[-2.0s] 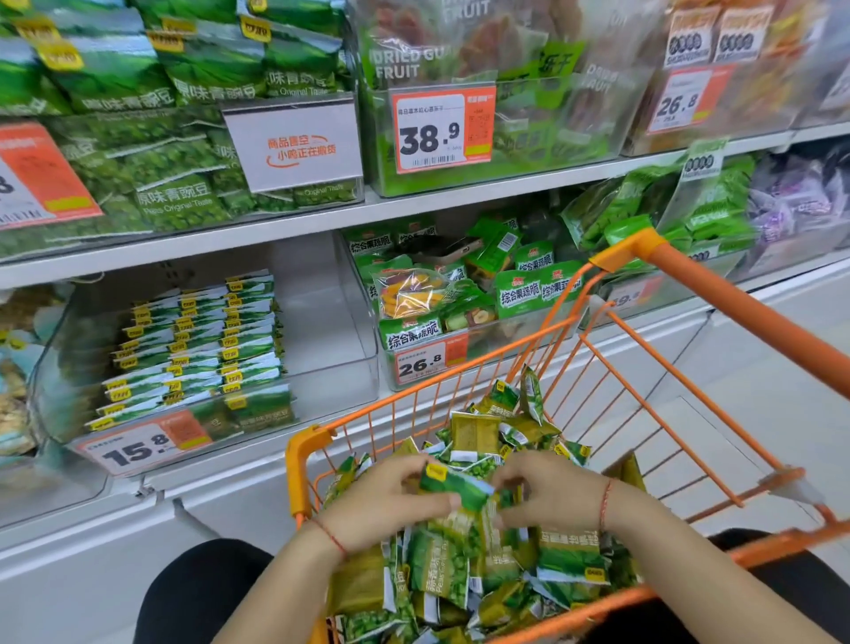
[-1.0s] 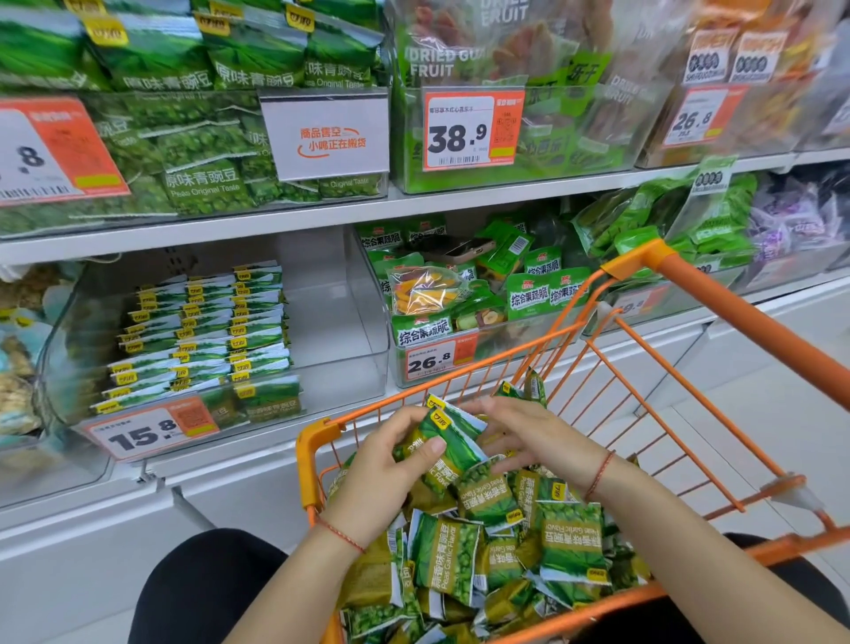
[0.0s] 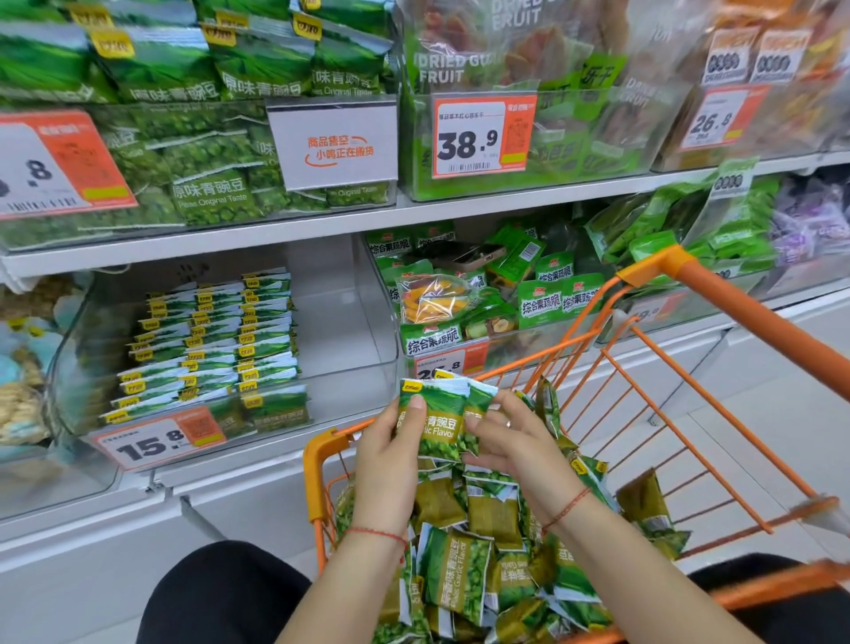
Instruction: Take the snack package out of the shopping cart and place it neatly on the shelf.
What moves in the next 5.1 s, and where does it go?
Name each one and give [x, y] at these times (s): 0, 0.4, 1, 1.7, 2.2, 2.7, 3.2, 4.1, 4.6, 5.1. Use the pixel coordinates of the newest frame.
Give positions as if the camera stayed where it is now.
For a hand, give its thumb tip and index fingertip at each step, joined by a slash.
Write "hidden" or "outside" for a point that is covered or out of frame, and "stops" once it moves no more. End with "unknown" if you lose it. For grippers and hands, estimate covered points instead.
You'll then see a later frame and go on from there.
stack of green pea snack packets: [438, 417] [460, 412] [329, 321] [306, 289] stops
stack of green pea snack packets: hidden hidden hidden hidden hidden hidden hidden [431, 440] [433, 438] [462, 426]
left hand: [418, 394]/[436, 390] [453, 390]/[436, 364] [261, 325]/[261, 314] [208, 328]/[204, 334] [208, 330]/[208, 337] [212, 333]/[207, 339] [307, 345]/[324, 343] [444, 456]/[461, 432] [447, 448]/[441, 448] [458, 474]/[459, 443]
right hand: [463, 420]/[471, 400] [457, 424]/[471, 395] [317, 320]/[337, 299] [298, 288]/[311, 284] [312, 300]/[316, 291] [315, 289]/[333, 283] [435, 396]/[420, 403] [490, 433]/[500, 426] [520, 403]/[525, 392] [487, 428]/[491, 426]

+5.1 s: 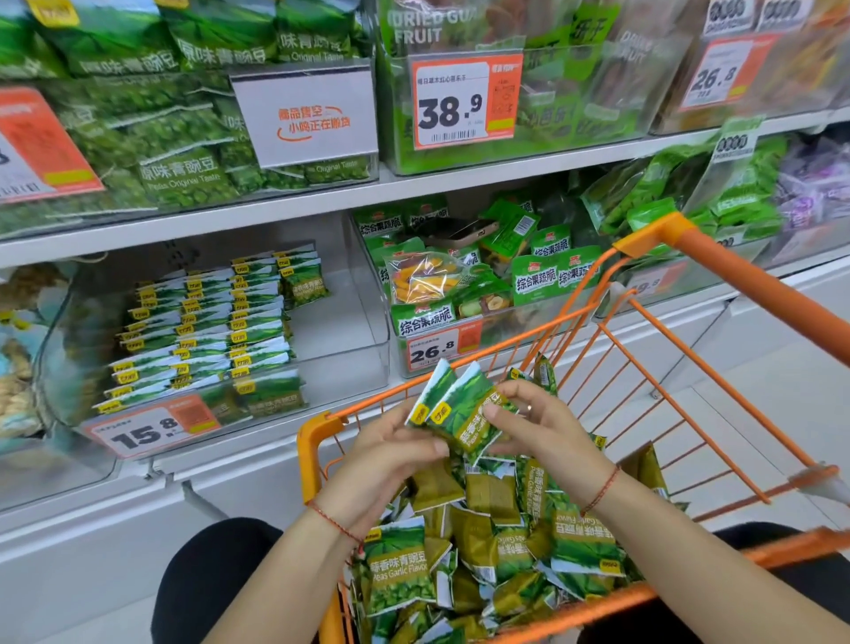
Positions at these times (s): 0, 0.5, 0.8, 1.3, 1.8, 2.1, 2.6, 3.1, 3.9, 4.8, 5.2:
stack of green pea snack packets: [454, 406] [423, 428] [413, 424] [412, 425] [426, 444] [426, 451] [424, 424] [443, 415] [453, 430] [343, 363] [316, 288]
left hand: [451, 454]/[452, 423] [417, 391]/[415, 403] [399, 388]/[404, 400] [401, 392]/[408, 397] [414, 390]/[404, 398] [412, 397]/[425, 403] [442, 424]/[412, 399] [461, 458]/[423, 391] [425, 415]/[421, 390] [320, 355]/[315, 329] [206, 328]/[188, 307]
right hand: [480, 407]/[483, 405] [497, 464]/[461, 453] [474, 525]/[458, 520] [468, 528]/[464, 479] [496, 427]/[476, 427] [477, 445]/[458, 453] [448, 445]/[454, 454] [465, 421]/[484, 440] [476, 420]/[502, 433] [327, 365]/[343, 349] [296, 275]/[343, 268]

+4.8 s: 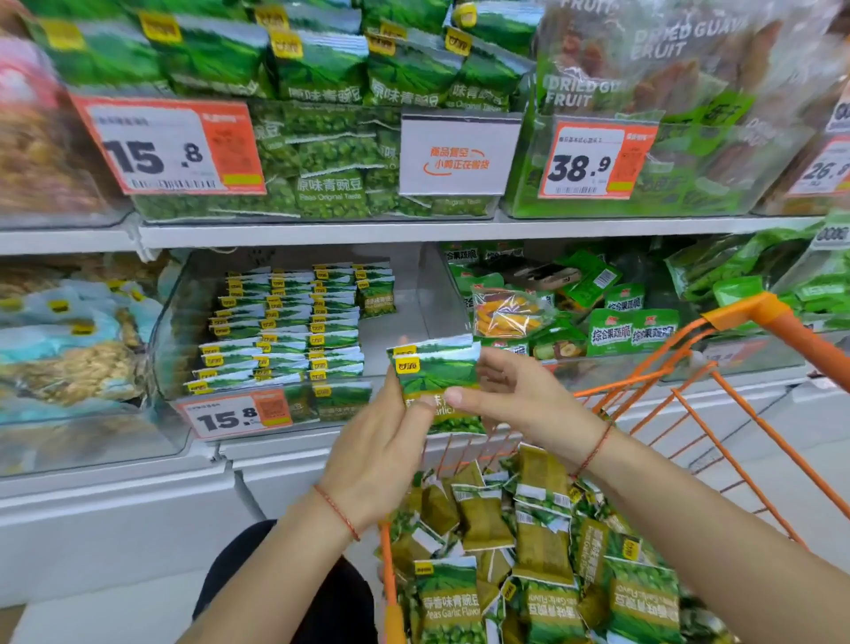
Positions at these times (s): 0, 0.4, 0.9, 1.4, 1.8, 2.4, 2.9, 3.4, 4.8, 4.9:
stack of green pea snack packets: [440, 386] [398, 306] [381, 315] [385, 313] [375, 307] stops
stack of green pea snack packets: hidden hidden hidden hidden hidden hidden [475, 510] [507, 440] [499, 435] [501, 434]
left hand: [429, 377]/[415, 349] [311, 330]/[284, 305] [318, 329]/[292, 336] [319, 330]/[296, 335] [321, 337]/[297, 336] [480, 518]/[485, 498] [496, 544]/[480, 498] [511, 425]/[488, 414] [504, 424]/[493, 414] [509, 427]/[484, 406]
right hand: [437, 388]/[451, 375] [386, 292]/[424, 291] [379, 312]/[382, 306] [369, 321]/[384, 308] [376, 293]/[397, 285] [543, 489]/[526, 474] [535, 493]/[536, 433] [555, 454]/[557, 409] [538, 497]/[575, 508] [534, 500]/[564, 495]

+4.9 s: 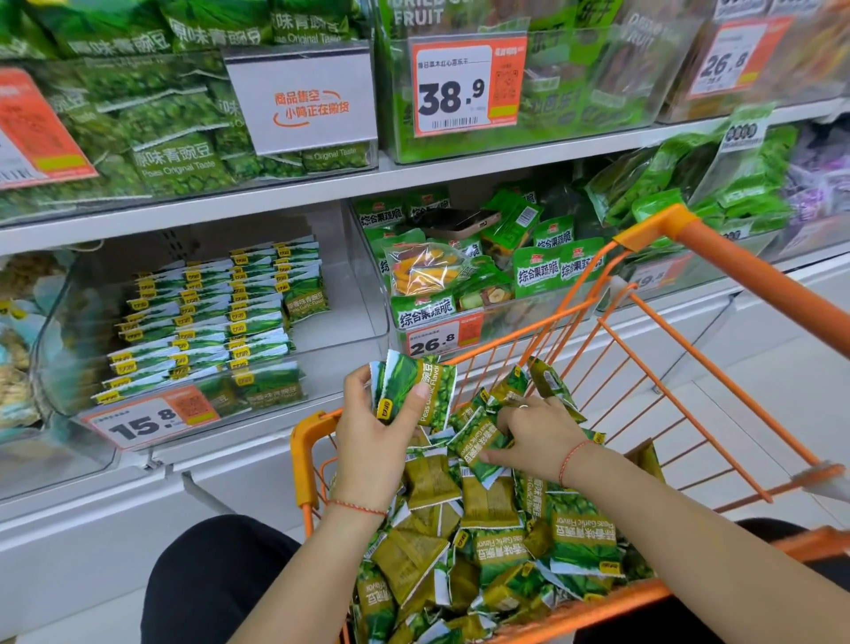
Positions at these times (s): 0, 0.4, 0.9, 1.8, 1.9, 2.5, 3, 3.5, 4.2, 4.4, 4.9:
stack of green pea snack packets: [416, 392] [435, 403] [458, 423] [455, 423] [453, 418] [404, 369] [320, 299] [319, 318] [316, 320] [313, 320] [307, 320]
left hand: [423, 383]/[396, 367] [459, 413]/[422, 375] [476, 431]/[429, 366] [467, 396]/[423, 366] [468, 394]/[427, 364] [397, 344]/[362, 317] [235, 319]/[216, 320] [235, 331]/[206, 320] [223, 331]/[211, 327] [221, 333]/[211, 324] [232, 329]/[211, 326]
right hand: [476, 448]/[508, 439] [477, 395]/[476, 389] [482, 381]/[477, 383] [550, 376]/[562, 385] [527, 388]/[535, 388] [399, 393]/[408, 382] [295, 304]/[336, 275] [302, 332]/[337, 311] [307, 326]/[336, 308] [300, 326]/[332, 314] [313, 287]/[312, 278]

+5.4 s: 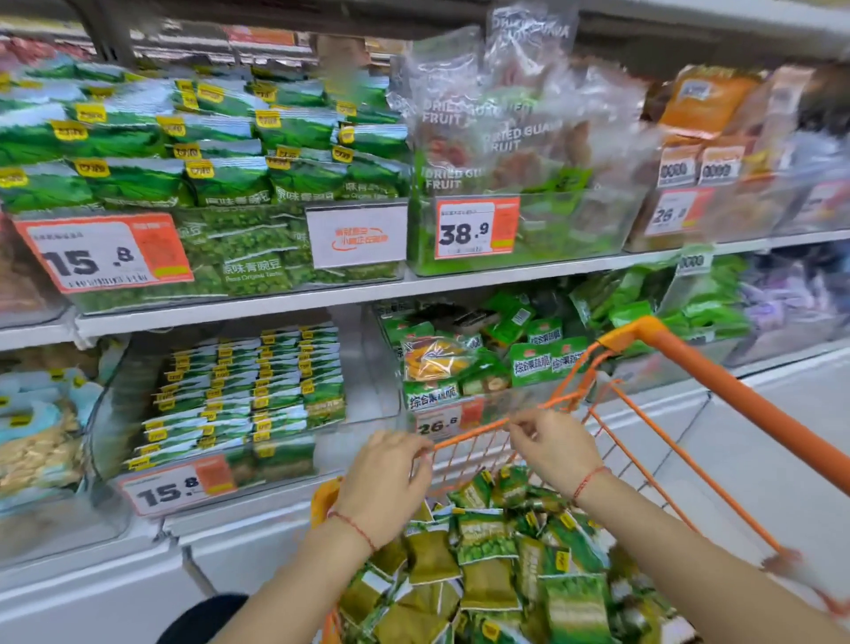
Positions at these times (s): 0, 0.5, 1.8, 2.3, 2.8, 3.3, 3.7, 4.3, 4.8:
stack of green pea snack packets: hidden [508, 484] [505, 502] [499, 487] [466, 466] [349, 425] [335, 400] [330, 410] [325, 410]
left hand: [432, 447]/[437, 438] [497, 566]/[488, 494] [481, 493]/[491, 470] [463, 501]/[490, 484] [471, 458]/[437, 433] [351, 418]/[317, 400] [263, 408]/[241, 388] [265, 411]/[248, 395] [264, 411]/[251, 402]
right hand: [509, 420]/[506, 433] [509, 487]/[513, 450] [515, 472]/[512, 474] [496, 479]/[503, 464] [461, 468]/[462, 454] [341, 432]/[349, 424] [328, 407]/[340, 376] [325, 417]/[346, 393] [325, 418]/[348, 409]

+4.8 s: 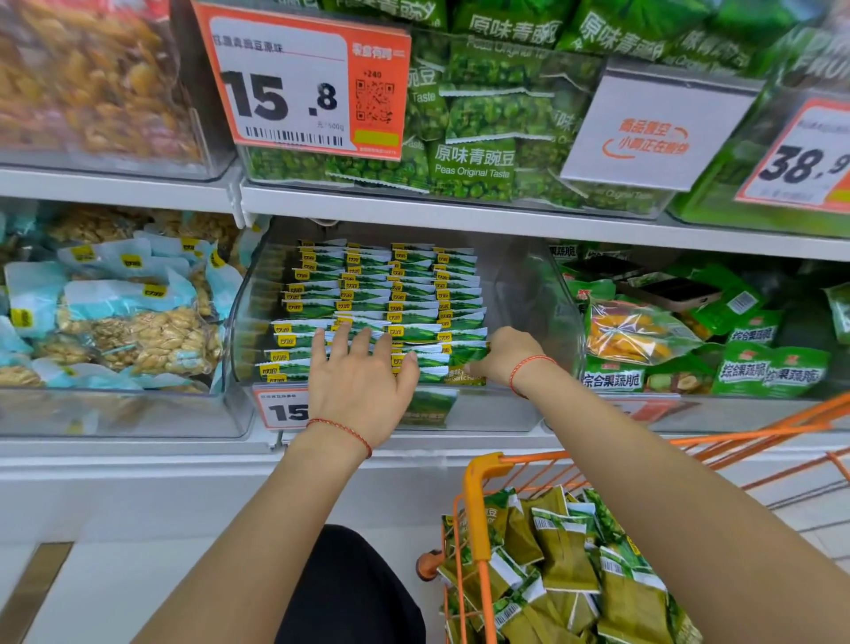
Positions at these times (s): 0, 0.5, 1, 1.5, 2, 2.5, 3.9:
stack of green pea snack packets: hidden hidden [721, 542] [732, 565] [743, 551] [721, 537] [813, 546]
left hand: [411, 348]/[388, 328] [435, 355]/[410, 327] [654, 584]/[666, 554] [659, 538]/[634, 517] [691, 538]/[675, 490] [696, 531]/[687, 495] [627, 582]/[609, 516]
right hand: [460, 366]/[489, 363] [603, 384]/[593, 385] [745, 554]/[747, 540] [719, 575]/[736, 561] [752, 560]/[751, 522] [754, 535]/[750, 512] [823, 522]/[805, 517]

